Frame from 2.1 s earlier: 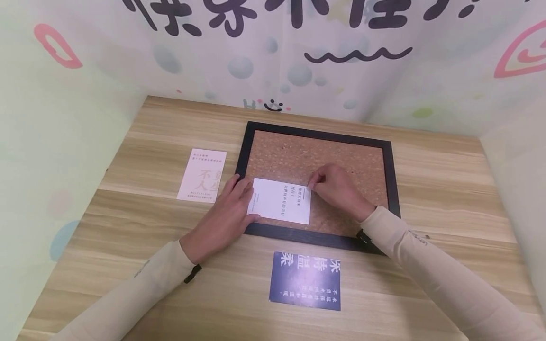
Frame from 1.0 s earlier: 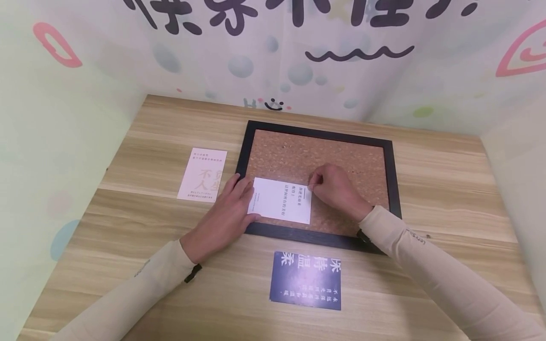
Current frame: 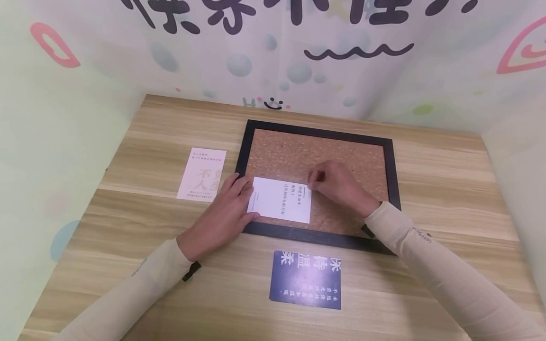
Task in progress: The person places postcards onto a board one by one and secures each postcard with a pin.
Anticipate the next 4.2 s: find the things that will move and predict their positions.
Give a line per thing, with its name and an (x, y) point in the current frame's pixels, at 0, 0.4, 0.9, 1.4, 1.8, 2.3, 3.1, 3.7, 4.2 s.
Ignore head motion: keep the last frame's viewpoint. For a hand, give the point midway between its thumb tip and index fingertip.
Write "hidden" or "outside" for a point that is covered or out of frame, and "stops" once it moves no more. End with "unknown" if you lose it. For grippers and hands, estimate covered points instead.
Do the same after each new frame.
left hand: (254, 201) (252, 198) (243, 194) (234, 189) (222, 187) (208, 184) (200, 186) (194, 196) (193, 197)

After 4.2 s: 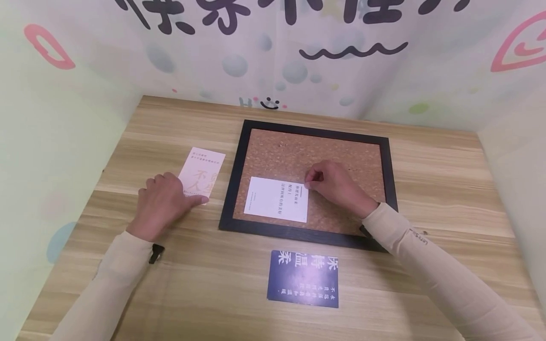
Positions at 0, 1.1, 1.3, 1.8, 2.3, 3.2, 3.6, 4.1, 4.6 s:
pink postcard: (200, 174) (201, 166) (196, 162) (193, 151) (202, 148) (228, 144) (238, 144) (248, 144) (258, 144)
left hand: (190, 198) (183, 175) (180, 169) (176, 161) (182, 157) (207, 151) (217, 148) (227, 146) (234, 143)

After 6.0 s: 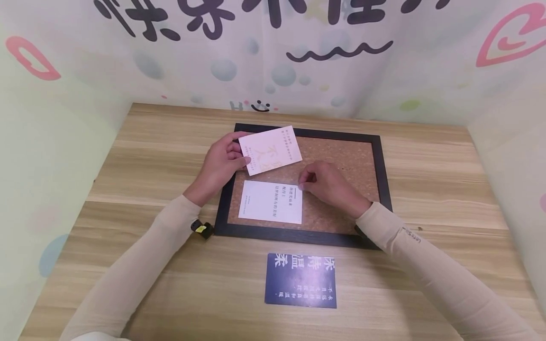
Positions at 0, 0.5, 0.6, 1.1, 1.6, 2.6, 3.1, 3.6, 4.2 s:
pink postcard: (270, 151) (273, 152) (273, 152) (274, 153) (275, 154) stops
left hand: (248, 147) (251, 146) (251, 146) (250, 144) (251, 143) (252, 151) (261, 162) (258, 166) (255, 163)

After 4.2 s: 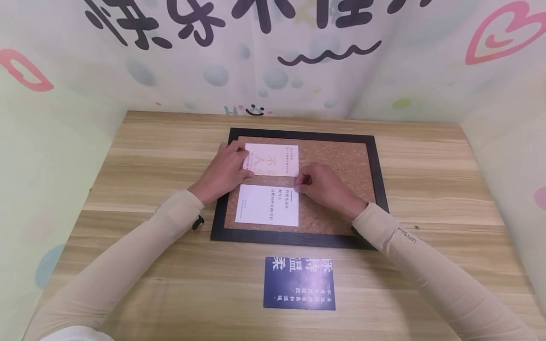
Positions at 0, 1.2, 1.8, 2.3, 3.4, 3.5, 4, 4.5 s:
right hand: (296, 188) (322, 198) (329, 198) (333, 196) (351, 197) (353, 197) (362, 196) (375, 195)

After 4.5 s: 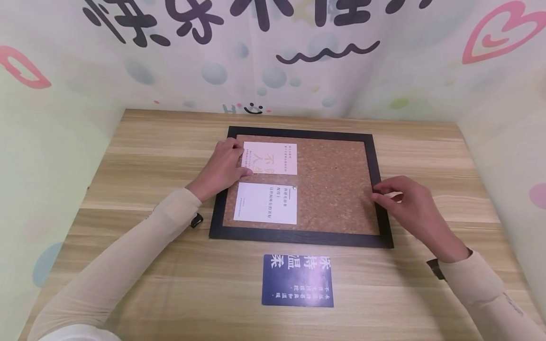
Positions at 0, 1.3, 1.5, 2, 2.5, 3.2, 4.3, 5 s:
right hand: (373, 193) (396, 202) (400, 204) (409, 211) (413, 217) (416, 225) (418, 227) (414, 223)

